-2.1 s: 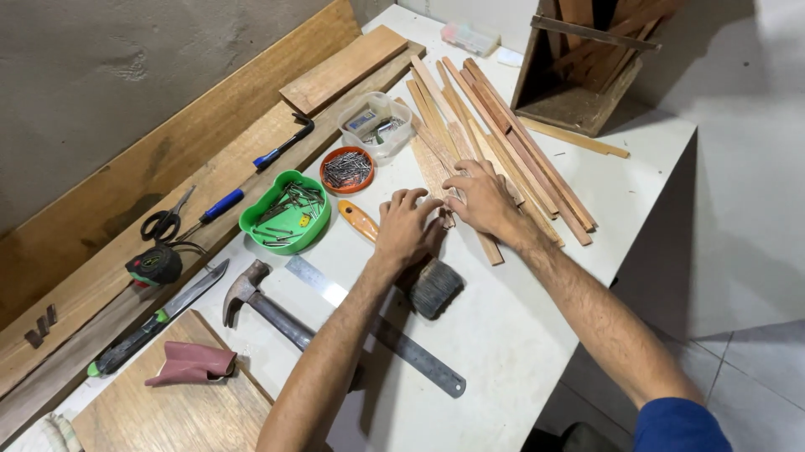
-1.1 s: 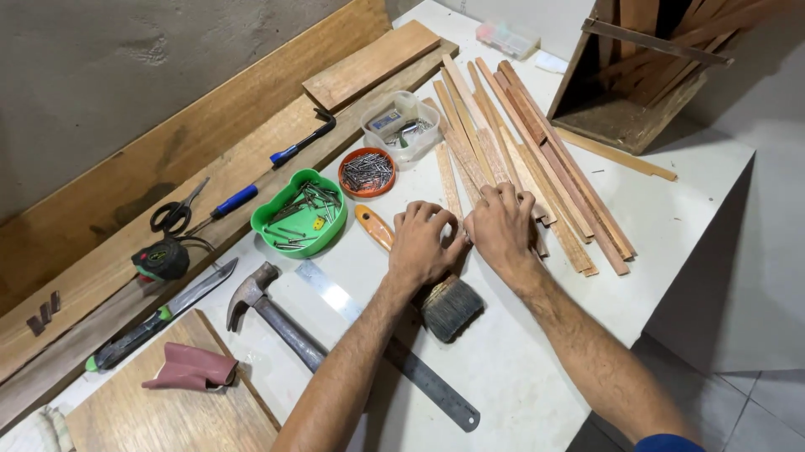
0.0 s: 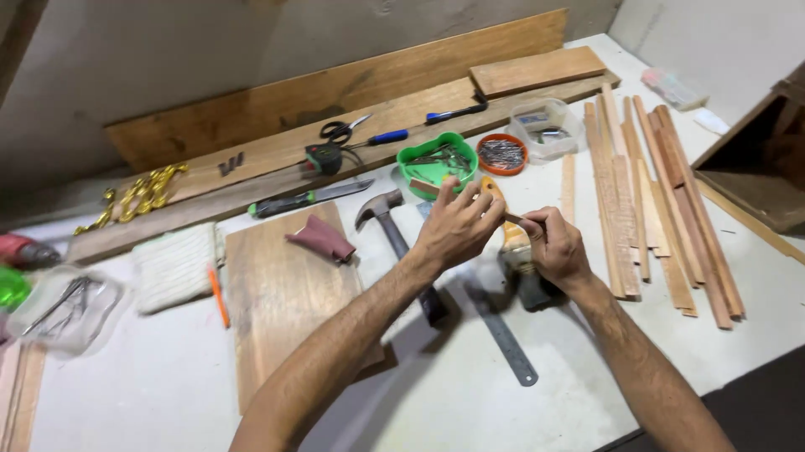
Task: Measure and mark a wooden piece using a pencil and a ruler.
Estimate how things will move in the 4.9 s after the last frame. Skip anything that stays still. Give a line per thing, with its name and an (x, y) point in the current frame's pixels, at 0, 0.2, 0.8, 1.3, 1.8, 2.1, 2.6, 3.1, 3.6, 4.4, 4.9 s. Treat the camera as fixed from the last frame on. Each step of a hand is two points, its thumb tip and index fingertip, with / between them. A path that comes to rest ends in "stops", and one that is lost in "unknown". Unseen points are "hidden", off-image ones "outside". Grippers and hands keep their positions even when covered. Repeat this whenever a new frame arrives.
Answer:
short reddish wooden strip: (472, 206) (404, 241) (270, 305) (267, 291) (270, 280) (273, 279) (270, 277) (273, 280) (273, 280) (268, 293) (272, 286)
folded maroon sandpaper: (323, 239) (323, 239) (315, 247) (309, 240) (317, 254) (314, 244) (308, 241) (312, 243) (307, 248) (303, 256) (299, 229)
left hand: (493, 212)/(495, 201) (433, 247)/(420, 242) (291, 310)/(274, 303) (272, 290)/(270, 285) (269, 287)/(269, 286) (268, 287)/(271, 287) (267, 285)/(268, 282) (264, 285)/(268, 283) (267, 283)/(271, 280) (258, 287)/(269, 278) (270, 296)/(280, 272)
right hand: (525, 221)/(532, 219) (459, 241)/(475, 238) (317, 259)/(326, 240) (292, 253)/(281, 238) (293, 268)/(289, 259) (291, 254)/(298, 249) (283, 255)/(292, 248) (291, 259)/(299, 253) (294, 260)/(293, 253) (287, 268)/(291, 261) (286, 237)/(287, 231)

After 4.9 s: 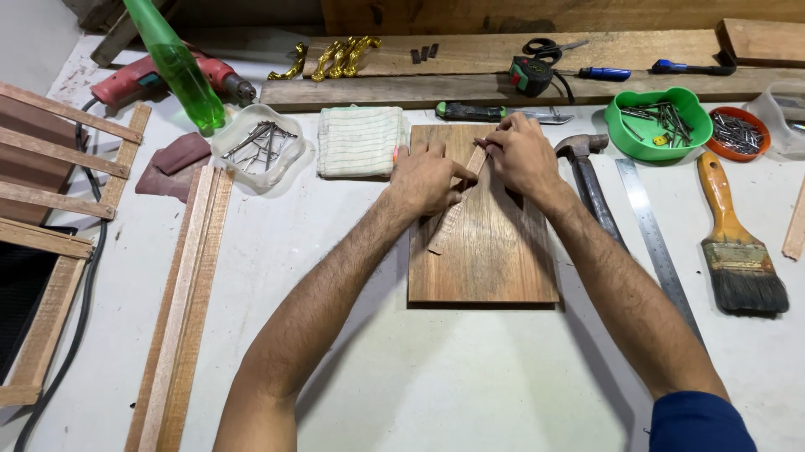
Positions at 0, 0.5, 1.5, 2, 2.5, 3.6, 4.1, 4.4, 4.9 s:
short reddish wooden strip: (458, 195) (461, 183) (463, 184) (460, 179) (462, 181) (464, 184) (440, 183) (326, 201) (117, 273)
folded maroon sandpaper: (489, 146) (473, 194) (467, 175) (463, 215) (467, 227) (506, 189) (512, 188) stops
left hand: (461, 203)/(474, 183) (443, 172)/(462, 159) (448, 178)/(451, 155) (447, 165)/(453, 158) (456, 186)/(451, 164) (472, 195)/(456, 170) (460, 187)/(420, 141) (347, 203)/(318, 175) (147, 265)/(122, 251)
right hand: (488, 150)/(488, 143) (471, 206)/(470, 196) (471, 184)/(460, 174) (469, 222)/(457, 213) (475, 237)/(465, 227) (503, 203)/(501, 189) (465, 180)/(471, 148) (371, 192)/(357, 162) (197, 254)/(173, 232)

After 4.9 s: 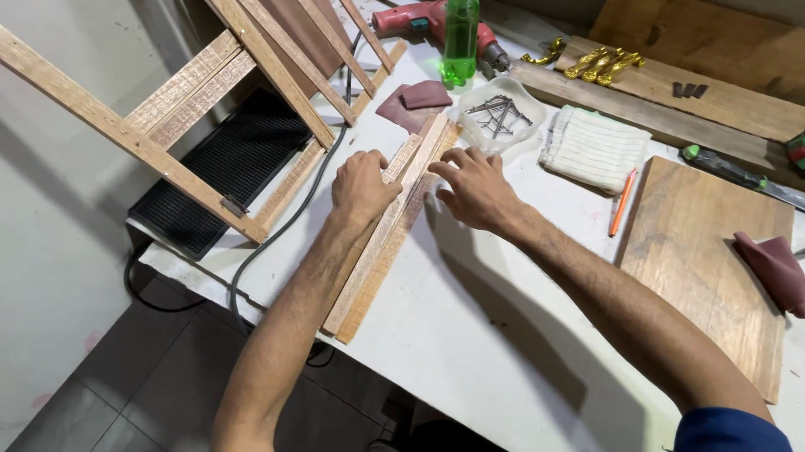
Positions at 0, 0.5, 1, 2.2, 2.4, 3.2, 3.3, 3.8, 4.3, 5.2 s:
short reddish wooden strip: (384, 183) (384, 192) (379, 203) stops
left hand: (395, 187)/(382, 167) (393, 181)/(381, 167) (521, 191)/(508, 174) outside outside outside outside outside outside outside
right hand: (439, 197)/(431, 170) (430, 191)/(422, 167) (553, 206)/(551, 176) outside outside outside outside outside outside outside

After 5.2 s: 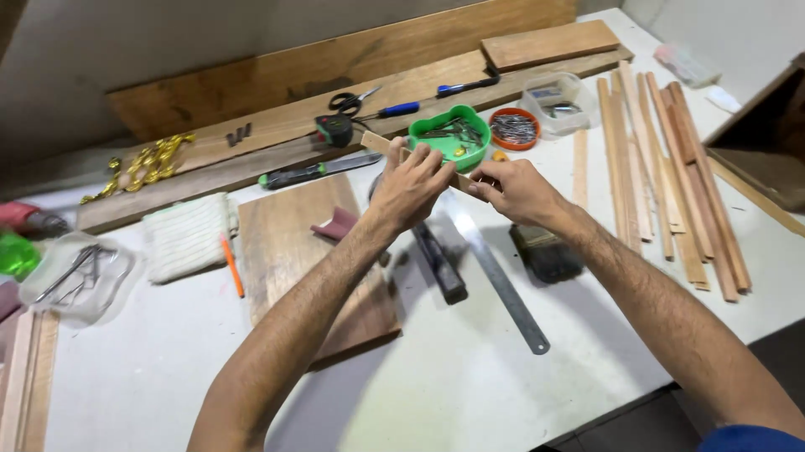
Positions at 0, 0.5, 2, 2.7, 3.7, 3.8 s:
short pale wooden strip: (424, 166) (259, 246) (262, 267) (265, 258) (254, 265) (254, 267)
folded maroon sandpaper: (340, 227) (334, 236) (306, 200) (303, 197) (303, 245) (302, 247)
left hand: (437, 179)/(446, 166) (280, 238)/(269, 230) (284, 244)/(274, 241) (273, 246)/(275, 237) (278, 284)/(250, 236) (279, 284)/(249, 235)
right hand: (471, 188)/(472, 182) (312, 260)/(307, 218) (281, 209)/(287, 206) (281, 208)/(280, 204) (282, 258)/(283, 250) (279, 263)/(281, 254)

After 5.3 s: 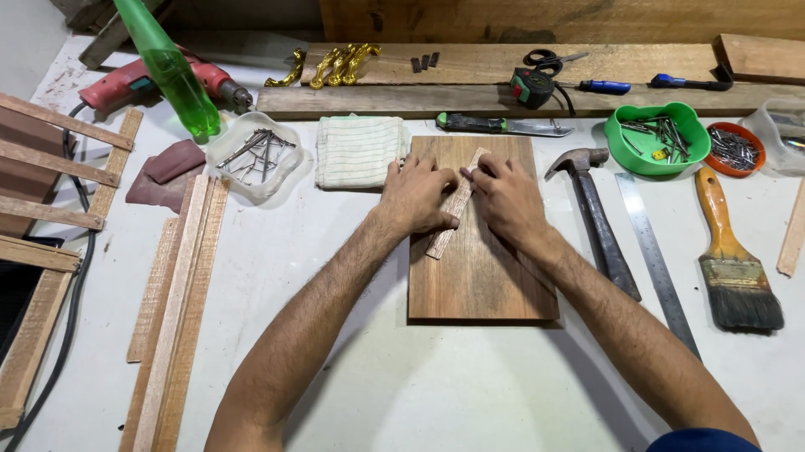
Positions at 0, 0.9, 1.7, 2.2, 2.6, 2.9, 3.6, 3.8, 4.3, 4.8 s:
short pale wooden strip: (457, 203) (463, 200) (459, 202) (452, 198) (396, 210) (260, 248) (123, 310) (126, 310) (118, 322) (151, 291)
folded maroon sandpaper: (474, 175) (458, 222) (458, 227) (489, 189) (497, 202) stops
left hand: (458, 231)/(459, 185) (447, 247)/(456, 183) (451, 203)/(458, 185) (459, 203)/(440, 199) (404, 198)/(389, 198) (266, 243)/(264, 242) (113, 278)/(118, 268) (124, 281)/(123, 271) (134, 271)/(134, 265) (340, 230)/(338, 225)
right hand: (472, 186)/(472, 175) (462, 231)/(458, 223) (462, 241)/(457, 228) (486, 198)/(494, 180) (430, 194)/(418, 162) (292, 213)/(270, 206) (143, 247)/(128, 243) (151, 248)/(132, 246) (162, 249)/(149, 239) (361, 216)/(351, 201)

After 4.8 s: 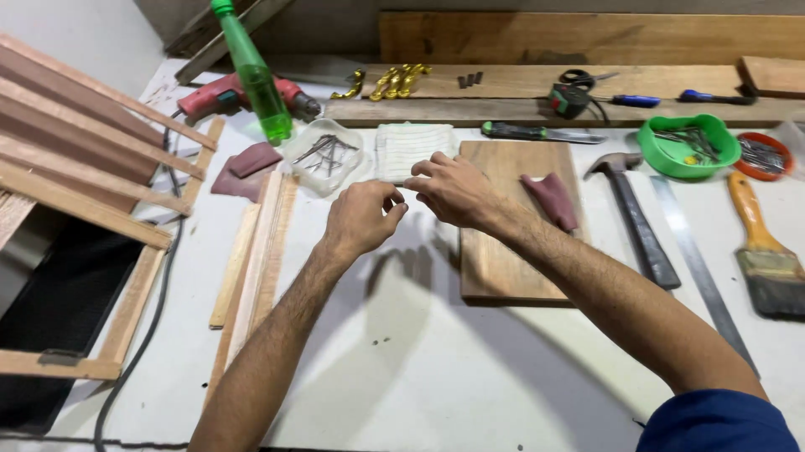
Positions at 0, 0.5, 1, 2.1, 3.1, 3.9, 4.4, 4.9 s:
short tan wooden strip: hidden outside outside outside outside outside (676, 205) (503, 186)
left hand: (401, 207)/(399, 204) (604, 214)/(597, 208) (800, 251)/(794, 243) outside outside outside (700, 210)/(682, 199) (526, 200)/(514, 183)
right hand: (417, 199)/(409, 186) (624, 206)/(617, 189) outside outside outside outside (731, 233)/(726, 232) (569, 195)/(578, 172)

